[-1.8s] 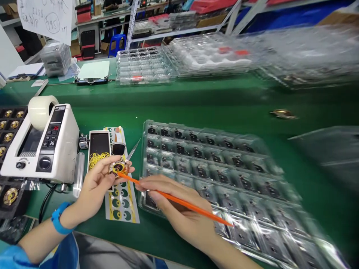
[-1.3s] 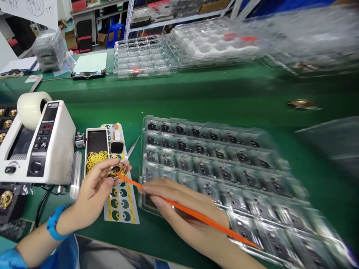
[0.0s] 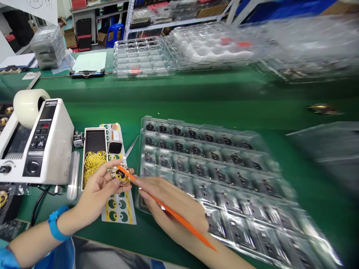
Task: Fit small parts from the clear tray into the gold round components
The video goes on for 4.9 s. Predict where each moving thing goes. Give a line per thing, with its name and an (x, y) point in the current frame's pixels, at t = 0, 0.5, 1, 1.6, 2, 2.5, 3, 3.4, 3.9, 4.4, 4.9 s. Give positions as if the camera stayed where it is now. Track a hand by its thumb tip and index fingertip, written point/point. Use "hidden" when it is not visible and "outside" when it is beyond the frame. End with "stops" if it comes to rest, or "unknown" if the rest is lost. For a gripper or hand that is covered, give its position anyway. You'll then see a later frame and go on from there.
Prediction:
orange plastic pry stick: (163, 205) (170, 209) (158, 219) (151, 195) (160, 187) (130, 181) (183, 123) (142, 187) (154, 189) (164, 176) (160, 178)
gold round watch case: (121, 174) (115, 177) (119, 184) (123, 188) (101, 163) (87, 158) (107, 168) (115, 174) (114, 171) (127, 176) (128, 178)
small yellow plastic ring: (121, 174) (116, 177) (121, 184) (126, 182) (130, 180) hidden hidden hidden hidden hidden hidden
small black and grey module: hidden hidden hidden hidden hidden hidden hidden (118, 172) (125, 176) (129, 177) (128, 179)
left hand: (124, 178)/(125, 162) (123, 178)/(122, 166) (123, 184)/(125, 179) (125, 193)/(134, 175) (106, 170)/(105, 155) (94, 162)/(91, 147) (111, 173)/(114, 157) (120, 184)/(125, 188) (122, 180)/(122, 183) (126, 184)/(134, 163) (122, 187)/(135, 167)
right hand: (142, 190)/(129, 185) (154, 193)/(135, 187) (141, 193)/(132, 190) (134, 182)/(132, 189) (129, 180)/(134, 191) (128, 172)/(119, 173) (169, 128)/(164, 131) (130, 179)/(124, 185) (128, 180)/(126, 179) (134, 174)/(135, 182) (134, 174)/(134, 183)

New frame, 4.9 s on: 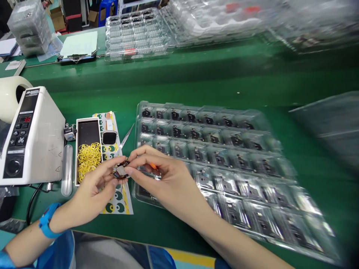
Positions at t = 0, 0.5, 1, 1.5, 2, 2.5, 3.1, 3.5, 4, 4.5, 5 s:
orange plastic pry stick: (154, 167) (145, 168) (140, 170) (143, 172) (149, 197) (142, 192) (137, 188) (139, 189) (139, 189) (140, 192) (155, 200)
gold round watch case: (121, 170) (119, 169) (115, 166) (116, 170) (114, 173) (111, 176) stops
left hand: (115, 180)/(128, 159) (124, 173)/(126, 161) (124, 167)/(119, 159) (118, 170)/(121, 170) (121, 175)/(111, 168) (118, 179)/(116, 171) (114, 178)/(117, 170) (116, 179)/(117, 171) (115, 180)/(118, 172) (113, 180)/(119, 171) (116, 176)/(108, 174)
right hand: (127, 166)/(127, 175) (126, 166)/(126, 175) (125, 166)/(122, 172) (123, 167)/(130, 178) (124, 181)/(116, 179) (123, 178)/(114, 177) (122, 177)/(114, 174) (122, 176)/(117, 175) (123, 177)/(117, 174) (123, 181)/(117, 176) (126, 173)/(125, 174)

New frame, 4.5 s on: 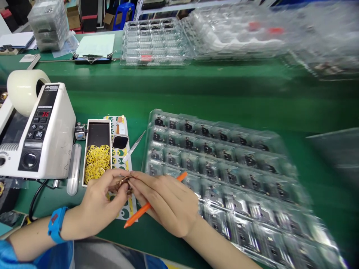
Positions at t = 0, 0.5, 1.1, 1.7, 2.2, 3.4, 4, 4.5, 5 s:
orange plastic pry stick: (155, 200) (174, 212) (155, 211) (165, 198) hidden (124, 239) (139, 200) (153, 192) (169, 182)
gold round watch case: (123, 184) (124, 183) (118, 184) (124, 182) hidden (82, 213) (113, 197) (126, 192) (142, 183)
left hand: (125, 184)/(132, 176) (129, 181)/(120, 177) (129, 186)/(118, 185) (119, 191)/(133, 175) (28, 210)/(37, 206) (77, 211)/(84, 214) (32, 204)/(48, 188) (21, 199)/(30, 209) (40, 199)/(49, 208)
right hand: (137, 187)/(130, 181) (143, 180)/(141, 180) (135, 183)/(129, 191) (136, 189)/(136, 201) unknown

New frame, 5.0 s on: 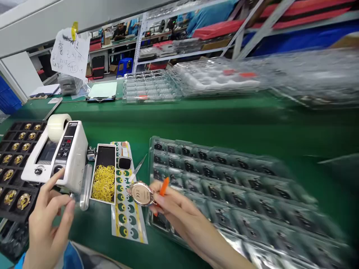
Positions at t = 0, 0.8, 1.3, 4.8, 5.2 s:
orange plastic pry stick: (162, 193) (159, 195) (156, 195) (233, 157) (209, 177)
gold round watch case: (141, 194) (142, 195) (139, 192) (173, 136) (173, 136)
left hand: (67, 196)/(73, 203) (136, 193)/(129, 209) (134, 196)/(127, 209) unknown
right hand: (152, 190)/(148, 203) (153, 195)/(147, 205) (151, 195)/(147, 208) (219, 153)/(213, 163) (197, 158)/(170, 172)

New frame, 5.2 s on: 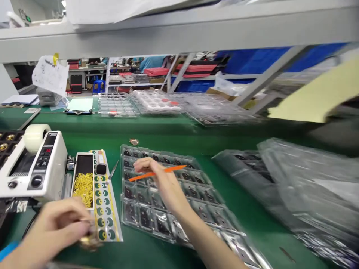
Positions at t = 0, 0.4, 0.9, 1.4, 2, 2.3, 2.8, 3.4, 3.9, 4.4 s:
orange plastic pry stick: (158, 173) (141, 189) (133, 208) (129, 214) (119, 217) (143, 195) (129, 208) (127, 198) (107, 200) (160, 161)
gold round watch case: (90, 239) (94, 186) (97, 184) (96, 187) (100, 191) (100, 196) (102, 198) (105, 197) (80, 174) (82, 177)
small yellow plastic ring: hidden (94, 185) (97, 184) (96, 186) (99, 191) (100, 196) (103, 197) (107, 196) hidden hidden
left hand: (101, 215)/(98, 223) (98, 182)/(94, 181) (98, 184)/(100, 173) (103, 193)/(101, 178) (104, 201)/(105, 182) (108, 198)/(107, 190) (108, 199)/(109, 191) (104, 204)/(109, 185) (84, 178)/(79, 163) (84, 181)/(82, 166)
right hand: (150, 159)/(136, 173) (133, 182)/(120, 191) (118, 202)/(107, 202) (117, 207)/(107, 205) (115, 209)/(103, 204) (132, 190)/(118, 189) (115, 196)/(111, 199) (112, 197)/(115, 205) (100, 198)/(102, 207) (155, 165)/(153, 166)

